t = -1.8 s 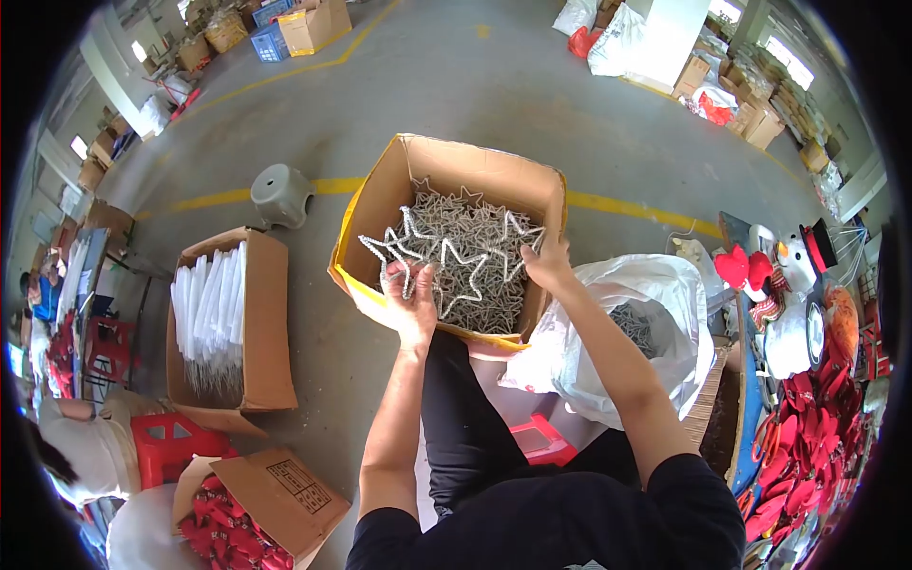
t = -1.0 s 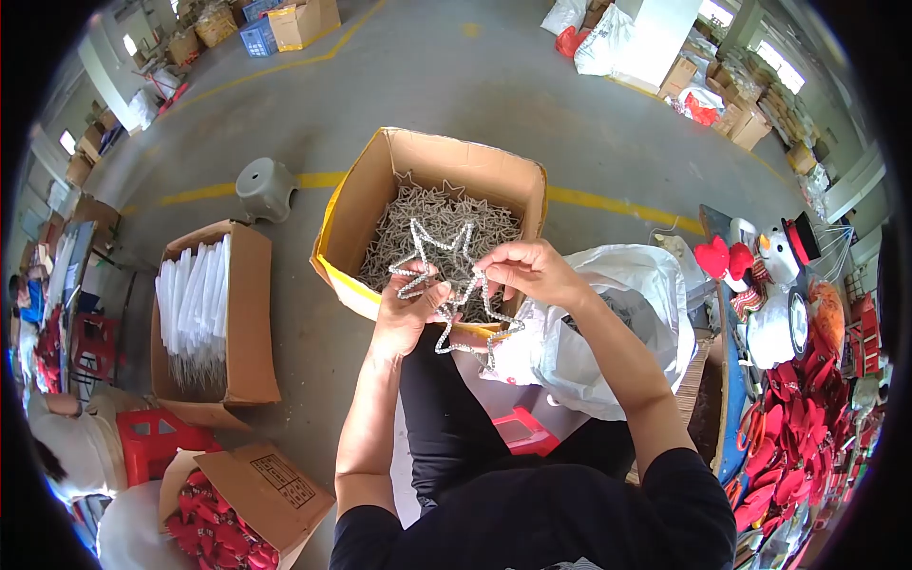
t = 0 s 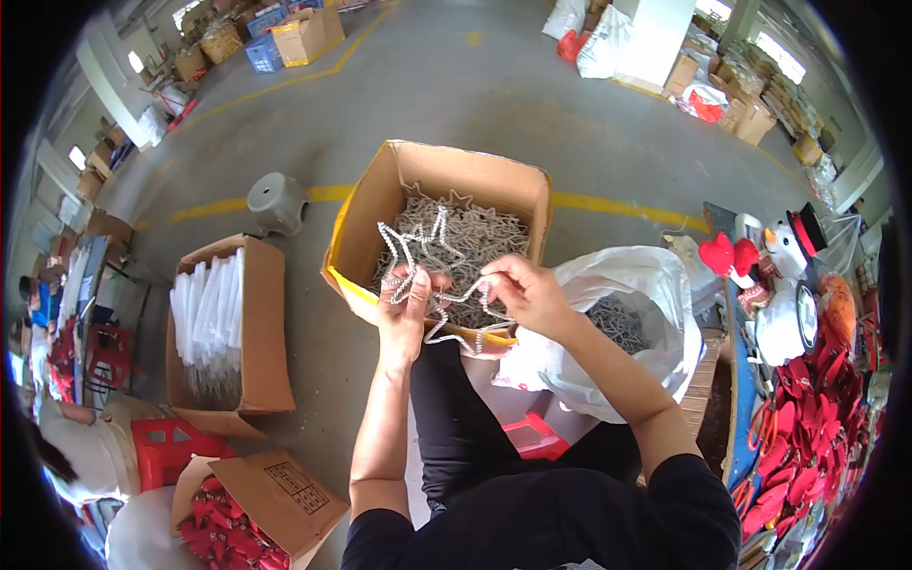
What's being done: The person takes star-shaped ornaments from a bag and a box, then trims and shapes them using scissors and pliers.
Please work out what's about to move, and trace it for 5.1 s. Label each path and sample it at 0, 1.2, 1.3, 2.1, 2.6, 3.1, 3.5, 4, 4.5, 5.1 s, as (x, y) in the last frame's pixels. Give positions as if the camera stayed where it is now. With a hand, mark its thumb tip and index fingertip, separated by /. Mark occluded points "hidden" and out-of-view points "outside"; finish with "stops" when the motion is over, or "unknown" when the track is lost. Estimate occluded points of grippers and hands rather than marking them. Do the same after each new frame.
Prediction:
silver beaded star ornament: (469, 318) (484, 260) (487, 268) (567, 322) (601, 356) (613, 362) (612, 359) (617, 340) (591, 353) (597, 370)
bunch of silver beaded stars: (415, 252) (431, 223) (429, 236) hidden hidden hidden hidden hidden hidden hidden
black and cream long-nose pliers: hidden hidden hidden hidden (773, 373) (773, 373) (759, 358) (751, 364) (654, 365) (662, 375)
left hand: (423, 276)/(423, 272) (429, 254)/(432, 235) (425, 248)/(421, 229) (559, 296)/(564, 282) (589, 320)/(596, 308) (639, 343)/(647, 315) (626, 327)/(630, 310) (619, 331)/(624, 313) (598, 346)/(605, 330) (609, 362)/(612, 346)
right hand: (495, 279)/(489, 272) (528, 228)/(523, 235) (528, 232)/(524, 240) (582, 283)/(573, 289) (628, 341)/(630, 330) (769, 393)/(768, 389) (751, 364)/(765, 350) (727, 370)/(746, 340) (660, 380)/(671, 348) (671, 389)/(681, 361)

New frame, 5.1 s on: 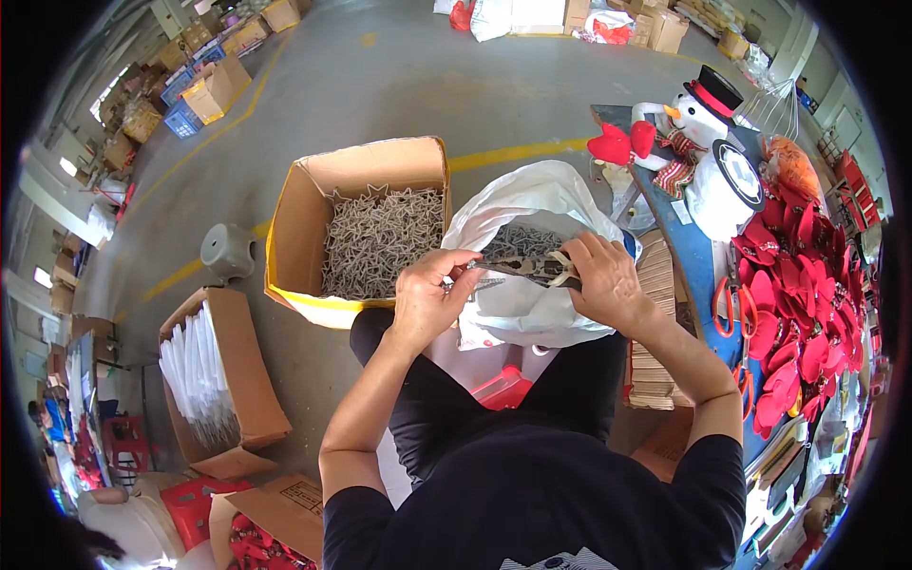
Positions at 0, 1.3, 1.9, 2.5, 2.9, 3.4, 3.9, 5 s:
silver beaded star ornament: (467, 285) (408, 365) (417, 337) (423, 337) (416, 318) (407, 295) (400, 273) (430, 362)
black and cream long-nose pliers: (536, 268) (590, 281) (503, 278) (503, 294) (531, 351) (541, 391) (533, 355) (517, 297)
left hand: (478, 273)/(474, 257) (425, 310)/(430, 298) (436, 306)/(436, 291) (440, 309)/(436, 304) (458, 391)/(444, 386) (461, 433)/(449, 425) (442, 310)/(447, 292) (451, 336)/(459, 316)
right hand: (576, 285)/(570, 252) (626, 293)/(622, 265) (557, 276)/(532, 239) (549, 284)/(540, 266) (590, 330)/(578, 313) (602, 375)/(591, 354) (578, 381)/(567, 403) (560, 309)/(520, 262)

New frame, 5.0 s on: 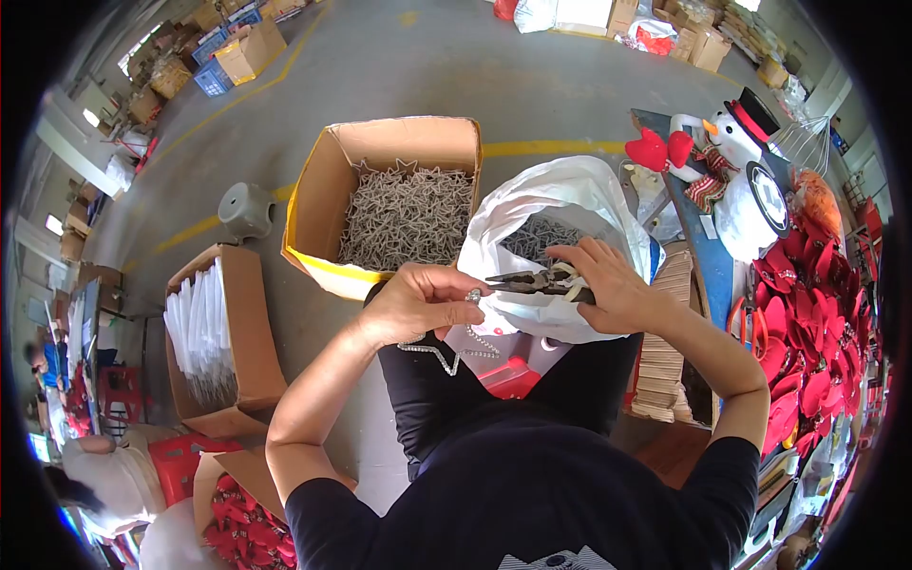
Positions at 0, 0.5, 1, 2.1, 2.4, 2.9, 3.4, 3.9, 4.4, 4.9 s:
silver beaded star ornament: (453, 338) (477, 323) (454, 339) (528, 309) (520, 321) (486, 324) (512, 334) (544, 340) (472, 266) (546, 305)
black and cream long-nose pliers: (549, 282) (554, 282) (557, 294) (555, 300) (559, 301) (567, 295) (567, 284) (570, 306) (567, 315) (717, 254)
left hand: (478, 314)/(488, 294) (495, 296)/(503, 286) (479, 279)/(511, 306) (512, 307)/(525, 290) (506, 323)/(503, 298) (496, 294)/(491, 293) (505, 296)/(508, 282) (531, 304)/(525, 300) (508, 289)/(504, 290) (565, 299)/(567, 285)
right hand: (586, 302)/(554, 249) (582, 303)/(570, 273) (583, 310)/(575, 291) (583, 327)/(574, 304) (586, 327)/(582, 309) (594, 318)/(590, 302) (593, 301)/(594, 278) (593, 334)/(589, 318) (583, 346)/(583, 332) (707, 269)/(732, 265)

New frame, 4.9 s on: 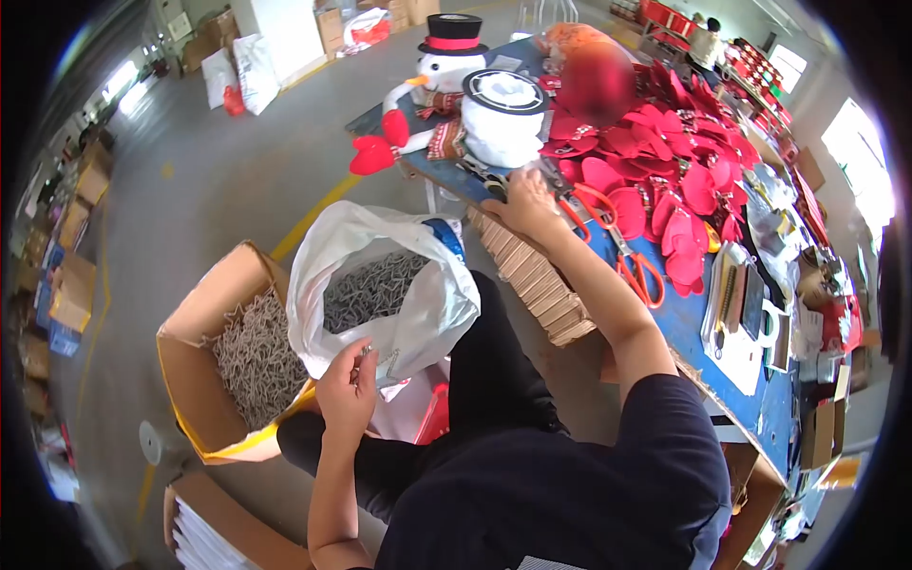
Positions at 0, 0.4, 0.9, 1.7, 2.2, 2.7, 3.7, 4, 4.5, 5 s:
silver beaded star ornament: (362, 373) (353, 369) (350, 378) (341, 465) (355, 462) (373, 471) (374, 466) (375, 472) (364, 478) (351, 477)
red-handled scissors: (576, 201) (567, 208) (569, 186) (365, 439) (373, 437) (395, 444) (392, 442) (393, 443) (383, 440) (378, 439)
left hand: (371, 356)/(365, 343) (345, 354)/(343, 339) (327, 364)/(323, 353) (299, 447)/(298, 433) (313, 443)/(313, 429) (335, 455)/(341, 446) (332, 446)/(347, 445) (333, 449)/(345, 444) (323, 451)/(335, 442) (311, 449)/(327, 438)
right hand: (492, 204)/(515, 177) (579, 202)/(585, 198) (580, 183)/(583, 178) (356, 443)/(360, 426) (363, 448)/(372, 435) (386, 456)/(397, 452) (384, 442)/(383, 432) (388, 447)/(389, 441) (380, 449)/(387, 438) (374, 447)/(375, 432)

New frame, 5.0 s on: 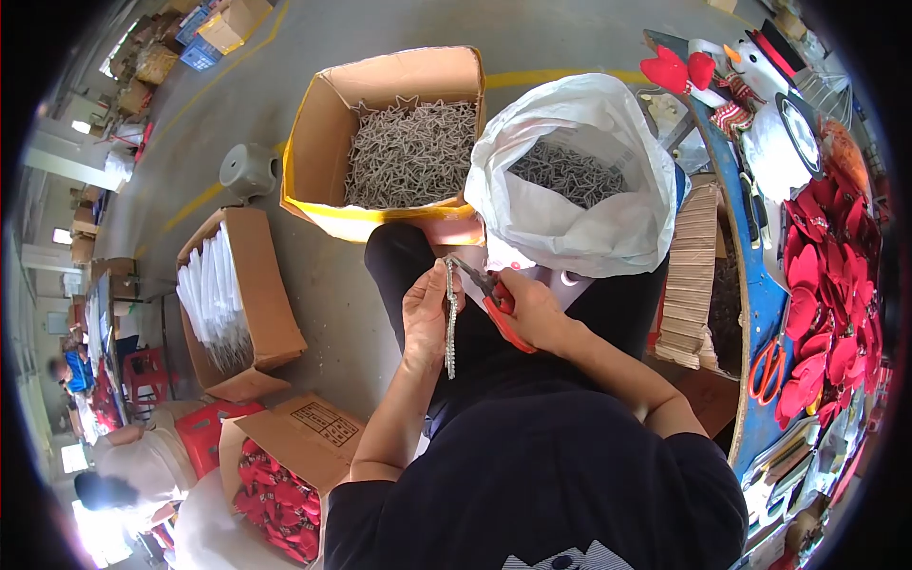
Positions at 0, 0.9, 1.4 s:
silver beaded star ornament: (450, 318) (448, 329) (447, 344)
red-handled scissors: (497, 301) (510, 300) (530, 316)
left hand: (436, 262)/(460, 262) (445, 272)/(469, 264) (451, 288)/(471, 282)
right hand: (490, 305)/(502, 293) (505, 307)/(518, 292) (517, 328)/(525, 320)

